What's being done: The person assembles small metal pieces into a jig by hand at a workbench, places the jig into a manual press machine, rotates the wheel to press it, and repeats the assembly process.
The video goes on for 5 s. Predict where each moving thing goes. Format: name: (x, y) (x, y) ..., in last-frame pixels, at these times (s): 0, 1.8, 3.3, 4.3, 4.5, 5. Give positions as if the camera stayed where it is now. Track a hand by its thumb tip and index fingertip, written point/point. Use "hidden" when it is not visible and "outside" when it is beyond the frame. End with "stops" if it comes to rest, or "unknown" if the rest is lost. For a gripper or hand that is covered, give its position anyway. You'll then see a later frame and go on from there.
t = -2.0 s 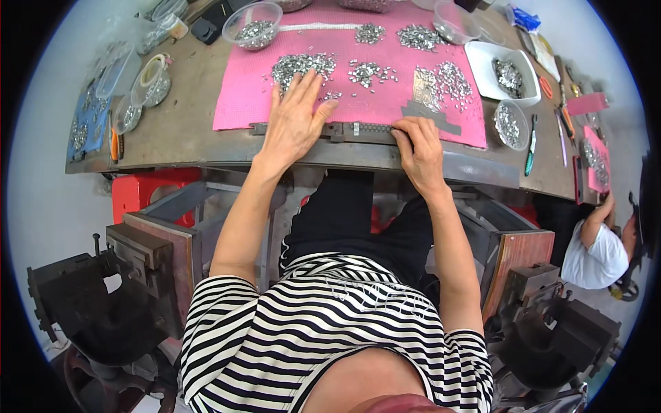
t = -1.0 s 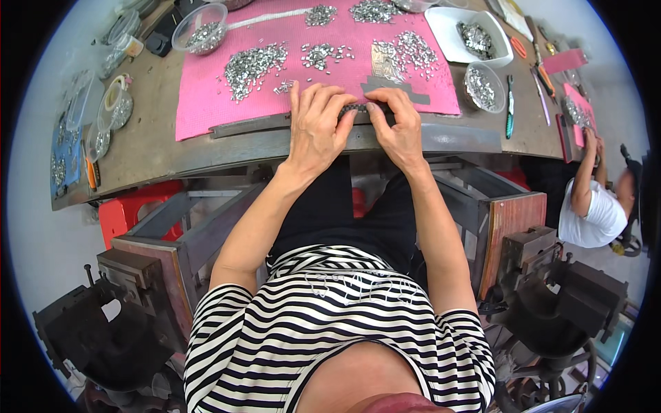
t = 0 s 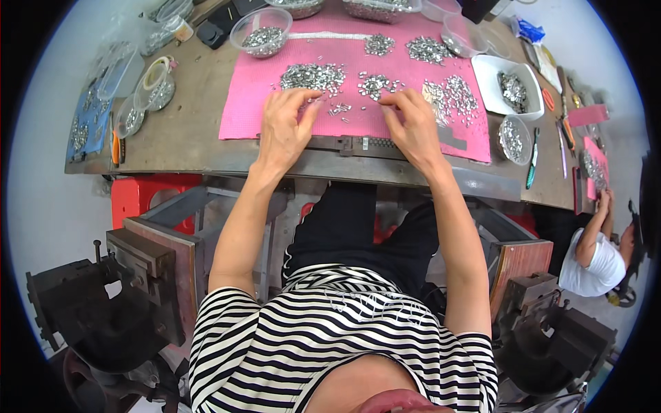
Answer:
left hand: (325, 108)/(323, 95) (367, 148)/(368, 140) (311, 109)/(309, 106) (313, 113)/(312, 108) (313, 115)/(313, 110) (318, 112)/(316, 107)
right hand: (386, 107)/(385, 101) (384, 149)/(385, 143) (386, 134)/(390, 130) (341, 92)/(344, 88) (338, 94)/(342, 90) (372, 101)/(374, 97)

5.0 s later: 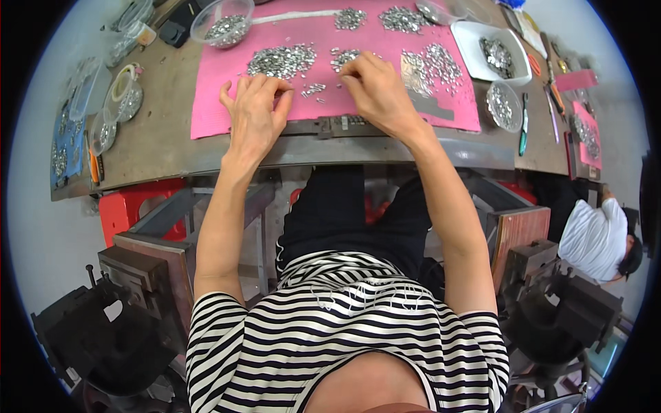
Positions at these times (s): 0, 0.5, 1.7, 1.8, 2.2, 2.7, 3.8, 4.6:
left hand: (290, 96)/(288, 92) (360, 124)/(359, 119) (301, 111)/(293, 88) (292, 110)/(289, 94) (281, 94)/(279, 88) (280, 93)/(279, 87) (367, 124)/(363, 117) (374, 132)/(373, 122)
right hand: (348, 78)/(349, 73) (378, 123)/(379, 117) (394, 121)/(392, 114) (386, 109)/(384, 103) (310, 83)/(316, 79) (342, 83)/(344, 82) (388, 124)/(389, 117) (405, 117)/(406, 112)

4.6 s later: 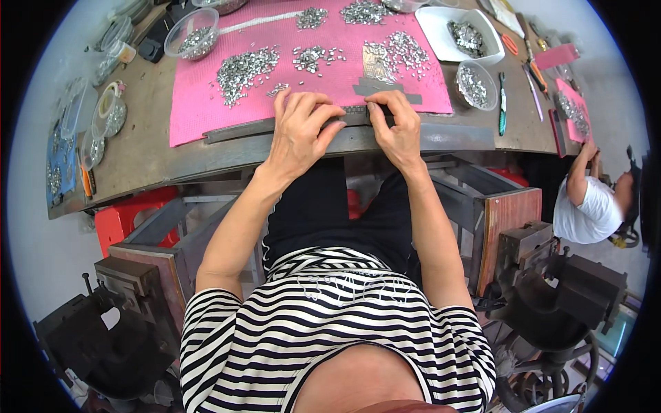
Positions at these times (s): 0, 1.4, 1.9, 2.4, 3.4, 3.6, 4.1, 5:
left hand: (341, 124)/(338, 113) (332, 116)/(331, 110) (333, 115)/(329, 101) (296, 140)/(278, 129) (305, 133)/(296, 109) stops
right hand: (371, 105)/(371, 101) (372, 105)/(370, 99) (373, 106)/(372, 101) (369, 134)/(373, 116) (467, 83)/(464, 80) (471, 81)/(469, 78) (433, 103)/(431, 94) (371, 113)/(375, 110)

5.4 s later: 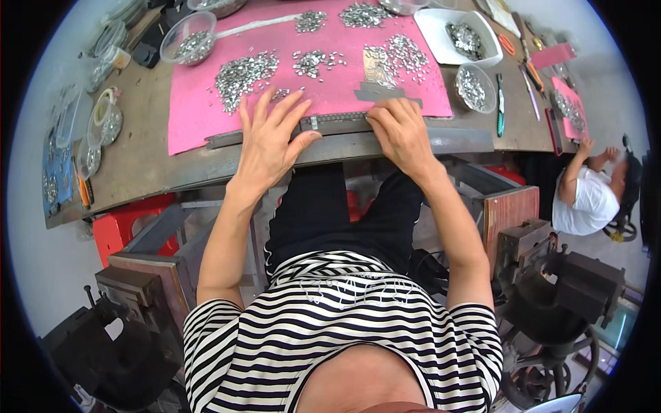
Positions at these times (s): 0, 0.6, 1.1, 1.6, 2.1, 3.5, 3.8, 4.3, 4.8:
left hand: (315, 136)/(305, 101) (320, 101)/(309, 73) (295, 97)/(294, 89) (300, 91)/(302, 82) (299, 90)/(295, 85) (326, 119)/(319, 113) (322, 118)/(319, 110) (304, 91)/(301, 86) (312, 96)/(310, 91)
right hand: (371, 121)/(372, 117) (332, 91)/(320, 72) (345, 90)/(340, 85) (332, 90)/(335, 83) (324, 94)/(327, 90) (328, 90)/(333, 86) (334, 103)/(338, 101) (324, 95)/(324, 89) (344, 103)/(345, 97)

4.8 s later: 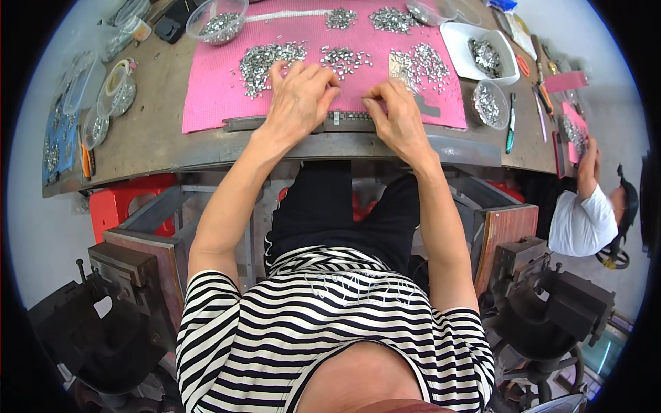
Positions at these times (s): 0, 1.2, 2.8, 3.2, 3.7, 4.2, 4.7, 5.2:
left hand: (337, 91)/(335, 86) (349, 114)/(348, 110) (334, 81)/(332, 75) (344, 92)/(342, 87) (357, 114)/(356, 106) (339, 83)/(329, 74) (336, 75)/(330, 71) (365, 121)/(361, 107)
right hand: (367, 102)/(370, 97) (376, 93)/(363, 81) (363, 88)/(364, 83) (362, 86)/(364, 81) (363, 84)/(365, 80) (374, 114)/(373, 110) (367, 85)/(371, 82) (381, 112)/(382, 110)

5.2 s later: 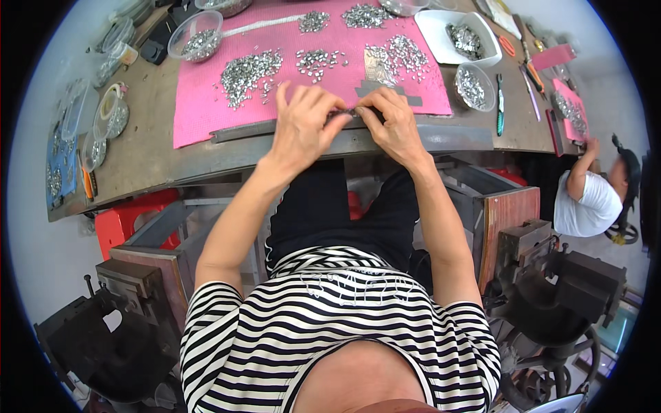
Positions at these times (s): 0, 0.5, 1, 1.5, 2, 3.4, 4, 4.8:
long dark metal jig: (306, 123) (307, 122) (306, 125) (306, 122) (308, 122) (307, 123) (305, 122) (358, 113)
left hand: (345, 119)/(339, 106) (351, 120)/(346, 111) (346, 112)/(346, 107) (350, 118)/(345, 106) (349, 118)/(347, 107) (348, 117)/(348, 106) (285, 118)/(281, 104) (351, 119)/(357, 99)
right hand: (361, 109)/(361, 106) (347, 62)/(344, 58) (360, 109)/(360, 102) (365, 100)/(362, 93) (348, 60)/(349, 56) (344, 69)/(349, 67) (370, 107)/(370, 106) (387, 105)/(395, 97)

